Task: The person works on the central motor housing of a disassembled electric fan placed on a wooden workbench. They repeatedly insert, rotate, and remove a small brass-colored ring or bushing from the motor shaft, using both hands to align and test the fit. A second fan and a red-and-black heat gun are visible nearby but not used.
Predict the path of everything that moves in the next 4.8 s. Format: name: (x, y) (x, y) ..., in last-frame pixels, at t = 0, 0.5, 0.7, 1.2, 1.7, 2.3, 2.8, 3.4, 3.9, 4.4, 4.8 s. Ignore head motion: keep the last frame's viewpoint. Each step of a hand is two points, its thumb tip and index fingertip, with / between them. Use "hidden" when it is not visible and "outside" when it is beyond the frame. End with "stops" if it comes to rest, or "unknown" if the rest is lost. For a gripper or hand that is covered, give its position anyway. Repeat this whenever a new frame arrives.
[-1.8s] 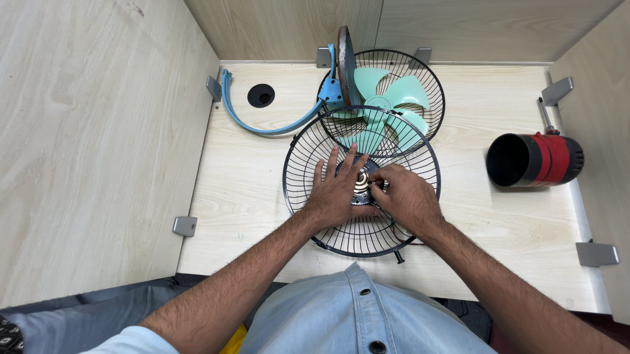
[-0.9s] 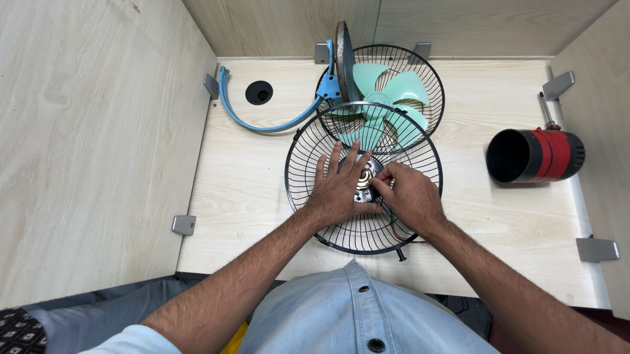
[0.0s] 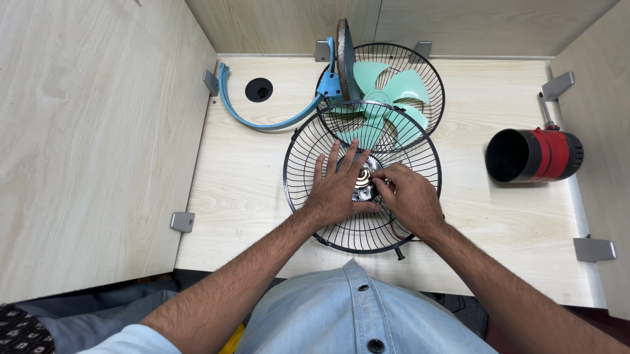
left hand: (378, 212)/(367, 153) (377, 212)/(365, 152) (357, 194)/(343, 135) (340, 180)/(314, 119) (341, 174)/(326, 112) (339, 170)/(336, 113) (340, 170)/(337, 114) (338, 170)/(330, 117) (339, 170)/(327, 118) (341, 172)/(322, 124) (338, 170)/(318, 126)

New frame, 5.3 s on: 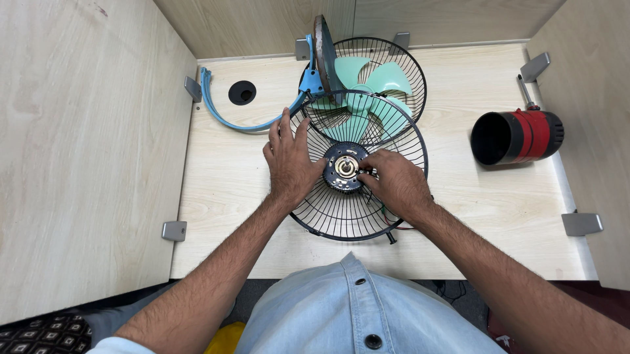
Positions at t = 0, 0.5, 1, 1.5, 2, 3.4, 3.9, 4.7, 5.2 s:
left hand: (325, 162)/(303, 120) (353, 194)/(338, 161) (355, 195)/(340, 162) (355, 196)/(340, 164) (356, 195)/(341, 163) (350, 195)/(340, 168) (349, 196)/(337, 165) (350, 203)/(346, 176) (350, 207)/(346, 176)

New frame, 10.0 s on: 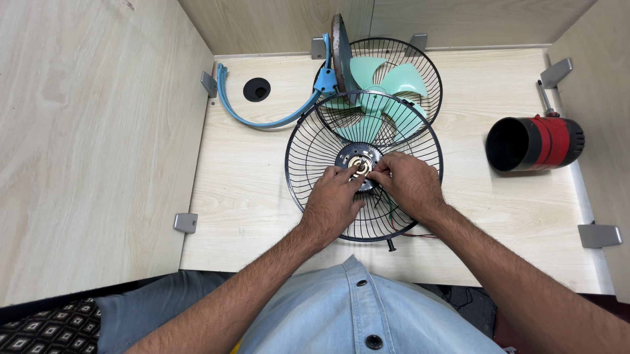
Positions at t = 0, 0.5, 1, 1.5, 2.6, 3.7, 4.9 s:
small metal screw: hidden hidden hidden hidden (390, 124) (342, 158) (346, 147)
right hand: (372, 179)/(382, 177) (372, 178)/(382, 176) (373, 180)/(384, 178) (441, 150)/(439, 149) (402, 122)/(402, 116) (347, 159)/(347, 154) (353, 149)/(358, 147)

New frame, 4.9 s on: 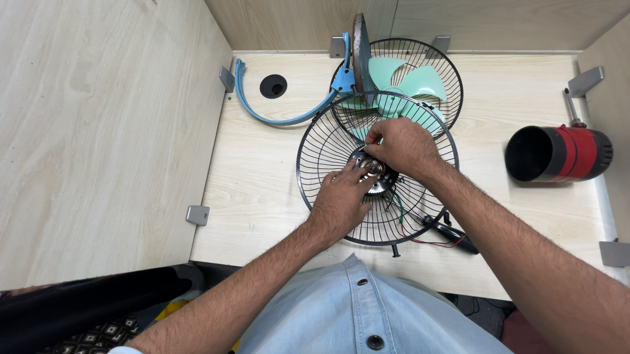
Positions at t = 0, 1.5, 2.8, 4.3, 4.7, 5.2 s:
small metal screw: (362, 148) (356, 159) (363, 158) (372, 155) (371, 150) (375, 150)
left hand: (368, 210)/(371, 179) (369, 210)/(372, 183) (373, 208)/(372, 189) (368, 154)/(365, 153) (367, 152)/(365, 148) (369, 153)/(369, 149)
right hand: (369, 150)/(374, 148) (361, 162)/(369, 160) (361, 162)/(368, 160) (376, 187)/(386, 153) (382, 199)/(394, 160) (381, 202)/(395, 163)

